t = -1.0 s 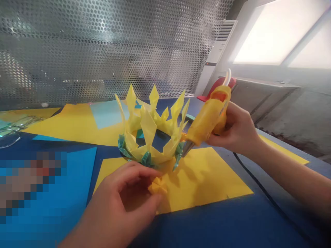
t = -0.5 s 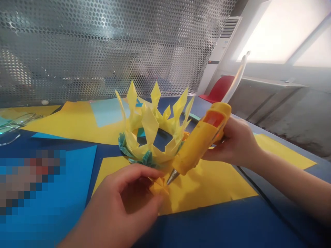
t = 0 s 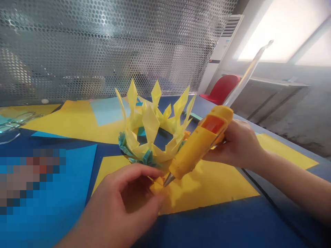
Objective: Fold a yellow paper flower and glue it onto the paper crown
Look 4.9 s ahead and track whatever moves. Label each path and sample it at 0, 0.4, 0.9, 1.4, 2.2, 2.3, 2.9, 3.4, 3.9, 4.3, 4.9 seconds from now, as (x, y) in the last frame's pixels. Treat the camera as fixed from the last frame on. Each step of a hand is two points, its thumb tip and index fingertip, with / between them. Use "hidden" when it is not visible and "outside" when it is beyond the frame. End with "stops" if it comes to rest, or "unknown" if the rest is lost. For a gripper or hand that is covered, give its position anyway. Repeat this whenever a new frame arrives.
yellow hot glue gun: (202, 141) (203, 141) (203, 141) (204, 141) (205, 141) (205, 141) (207, 142) (214, 142) (216, 143) (220, 145) (221, 142)
left hand: (163, 192)/(163, 180) (165, 192)/(167, 179) (163, 190)/(164, 179) (166, 192)/(165, 179) (164, 196)/(164, 181) (163, 196)/(165, 180) (166, 198)/(165, 184) (165, 191)/(159, 182) (169, 195)/(158, 183) (165, 192)/(159, 182) (164, 191)/(161, 182)
right hand: (195, 137)/(205, 138) (196, 135)/(205, 137) (196, 135)/(204, 136) (197, 135)/(203, 137) (198, 135)/(200, 136) (198, 135)/(201, 136) (196, 138)/(200, 136) (196, 145)/(204, 138) stops

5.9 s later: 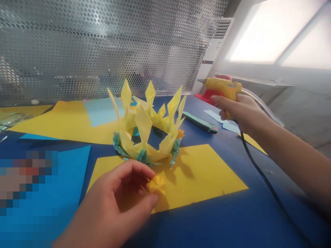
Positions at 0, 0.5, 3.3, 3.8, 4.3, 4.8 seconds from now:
yellow hot glue gun: (223, 90) (216, 106) (211, 120) stops
folded yellow paper flower: (156, 185) (157, 187) (159, 184) (161, 183) (162, 182) (171, 172)
left hand: (162, 192)/(154, 183) (161, 195)/(154, 184) (163, 190)/(156, 181) (165, 191)/(156, 179) (166, 192)/(161, 177) (162, 186)/(158, 175)
right hand: (210, 97)/(215, 100) (213, 106)/(211, 105) (222, 95)/(221, 84) (171, 202)/(171, 208) (170, 204)/(172, 199) (185, 186)/(176, 185)

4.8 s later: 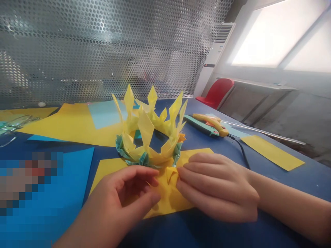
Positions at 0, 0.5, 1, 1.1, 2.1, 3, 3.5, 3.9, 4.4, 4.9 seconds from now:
folded yellow paper flower: (172, 175) (166, 164) (165, 163) (164, 163) (163, 162) (161, 162) stops
left hand: (164, 188)/(160, 178) (160, 189)/(160, 188) (160, 190)/(160, 189) (159, 190)/(159, 188) (161, 190)/(160, 188) (159, 189)/(158, 187) (159, 192)/(158, 188) (159, 191)/(159, 188) (156, 190)/(159, 188) (155, 191)/(163, 177)
right hand: (186, 189)/(177, 188) (183, 179)/(171, 176) (183, 178)/(169, 175) (182, 177)/(169, 174) (178, 174)/(167, 170) (166, 165)/(163, 159) (160, 167)/(171, 160) (159, 164)/(167, 145) (156, 169)/(163, 150) (159, 167)/(162, 155)

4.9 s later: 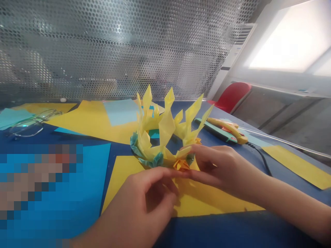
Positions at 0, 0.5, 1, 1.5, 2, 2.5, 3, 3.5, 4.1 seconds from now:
left hand: (179, 194)/(184, 180) (179, 194)/(179, 164) (177, 198)/(187, 176) (178, 197)/(188, 178) (178, 196)/(187, 178) (178, 194)/(187, 176) (181, 194)/(179, 182) (180, 196)/(179, 191) (178, 198)/(176, 195)

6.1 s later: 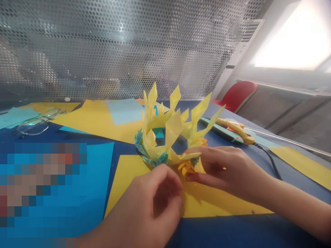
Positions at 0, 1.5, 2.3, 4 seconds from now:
folded yellow paper flower: (186, 168) (187, 168) (187, 167) (193, 172)
right hand: (188, 174)/(183, 157) (191, 175)/(183, 156) (189, 173)/(184, 157) (193, 178)/(185, 159)

